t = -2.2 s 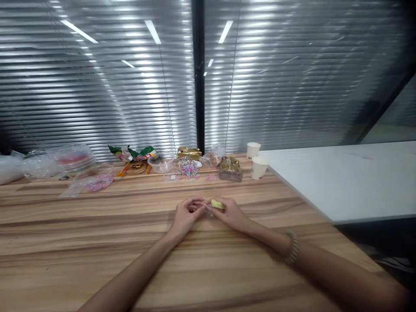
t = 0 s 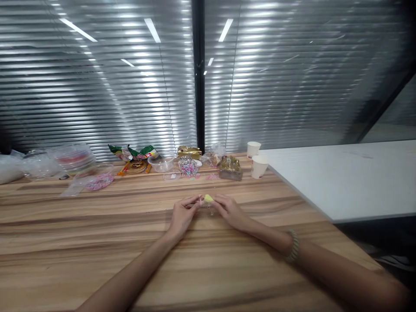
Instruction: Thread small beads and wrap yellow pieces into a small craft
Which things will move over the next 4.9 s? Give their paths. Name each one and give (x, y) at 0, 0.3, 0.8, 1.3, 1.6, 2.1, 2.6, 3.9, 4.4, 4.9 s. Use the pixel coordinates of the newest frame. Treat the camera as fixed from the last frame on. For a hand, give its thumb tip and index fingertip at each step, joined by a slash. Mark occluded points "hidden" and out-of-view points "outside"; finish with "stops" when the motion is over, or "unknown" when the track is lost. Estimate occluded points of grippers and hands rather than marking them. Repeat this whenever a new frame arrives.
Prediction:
bundle of yellow strips: (209, 198) (208, 202) (209, 201) (211, 198) (211, 199) (205, 210) (205, 211) (207, 202) stops
small pink elastic band: (200, 200) (204, 203) (208, 206) (214, 206) (209, 205) hidden hidden hidden hidden hidden
left hand: (203, 203)/(202, 195) (207, 208)/(207, 197) (209, 207)/(212, 207) (213, 218)/(220, 216) (208, 205)/(211, 216) (204, 202)/(204, 208) (204, 201)/(205, 200) (204, 205)/(203, 198) stops
right hand: (212, 203)/(209, 208) (211, 206)/(209, 213) (213, 204)/(213, 212) (215, 200)/(216, 210) (215, 201)/(217, 210) (211, 211)/(207, 215) (211, 214)/(210, 218) (213, 204)/(208, 201) stops

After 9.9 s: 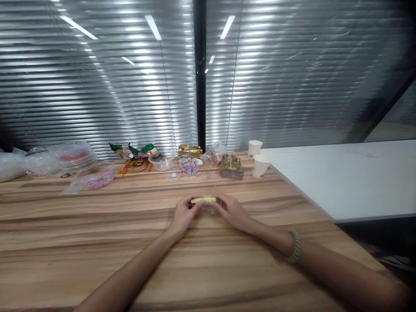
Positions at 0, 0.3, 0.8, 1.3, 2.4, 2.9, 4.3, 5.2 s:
left hand: (205, 202)/(204, 199) (204, 202)/(204, 199) (205, 203)/(203, 199) (205, 204)/(203, 199) (205, 203)/(203, 199) (205, 203)/(203, 199) (204, 202)/(203, 200) (209, 209)/(211, 204)

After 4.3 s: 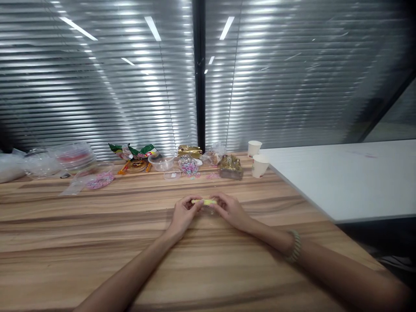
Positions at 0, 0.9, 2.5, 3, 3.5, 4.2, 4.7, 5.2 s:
bundle of yellow strips: (205, 202) (206, 206) hidden hidden outside stops
bundle of yellow strips: hidden (315, 167) hidden (305, 169) (310, 168) (219, 200) (220, 194) (218, 189)
small pink elastic band: hidden hidden hidden hidden (195, 186) (202, 203) stops
left hand: (204, 202)/(203, 200) (209, 209)/(211, 204) unknown

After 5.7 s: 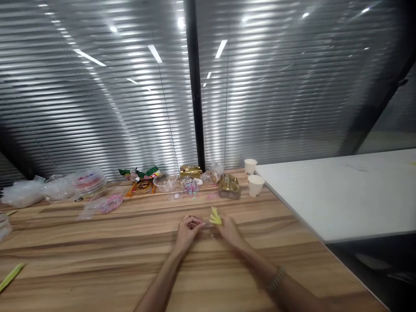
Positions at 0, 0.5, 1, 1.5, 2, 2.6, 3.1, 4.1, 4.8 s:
bundle of yellow strips: (215, 218) (215, 220) (215, 223) (218, 218) (218, 219) (208, 224) stops
left hand: (204, 224)/(202, 225) (208, 226)/(207, 225) (209, 227)/(209, 228) (212, 230)/(213, 232) (207, 226)/(211, 221) (208, 229)/(205, 217) (207, 226)/(204, 216) (207, 227)/(204, 217) (209, 229)/(208, 219)
right hand: (214, 221)/(212, 223) (208, 225)/(205, 222) (209, 229)/(205, 224) (212, 221)/(211, 222) (209, 224)/(209, 227) (210, 228)/(207, 239) (211, 227)/(209, 239) (214, 232)/(207, 227) (211, 231)/(204, 230)

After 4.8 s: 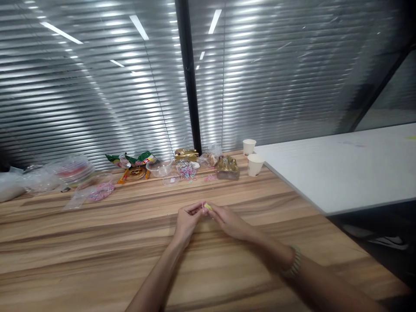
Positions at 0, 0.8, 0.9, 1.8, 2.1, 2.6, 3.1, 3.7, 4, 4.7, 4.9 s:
bundle of yellow strips: (207, 206) (208, 212) (208, 214) (213, 197) (211, 198) (206, 211) (202, 217) (216, 202) (224, 197) (213, 202) (215, 202)
small pink elastic band: (203, 206) (207, 208) (208, 209) (211, 208) (208, 206) (202, 209) hidden hidden hidden hidden hidden
left hand: (207, 209)/(206, 201) (213, 219)/(212, 204) (214, 221)/(214, 206) (209, 211)/(212, 217) (206, 206)/(205, 217) (202, 204)/(206, 208) (195, 200)/(196, 197) (208, 209)/(206, 208) (203, 211)/(204, 204) (203, 211)/(204, 208) (203, 210)/(204, 204)
right hand: (209, 212)/(202, 211) (210, 214)/(214, 223) (210, 217)/(216, 227) (216, 198)/(217, 206) (214, 201)/(213, 209) (211, 214)/(202, 215) (207, 220)/(203, 223) (213, 204)/(212, 205) (221, 191)/(219, 200) (213, 205)/(213, 206) (212, 205)/(212, 206)

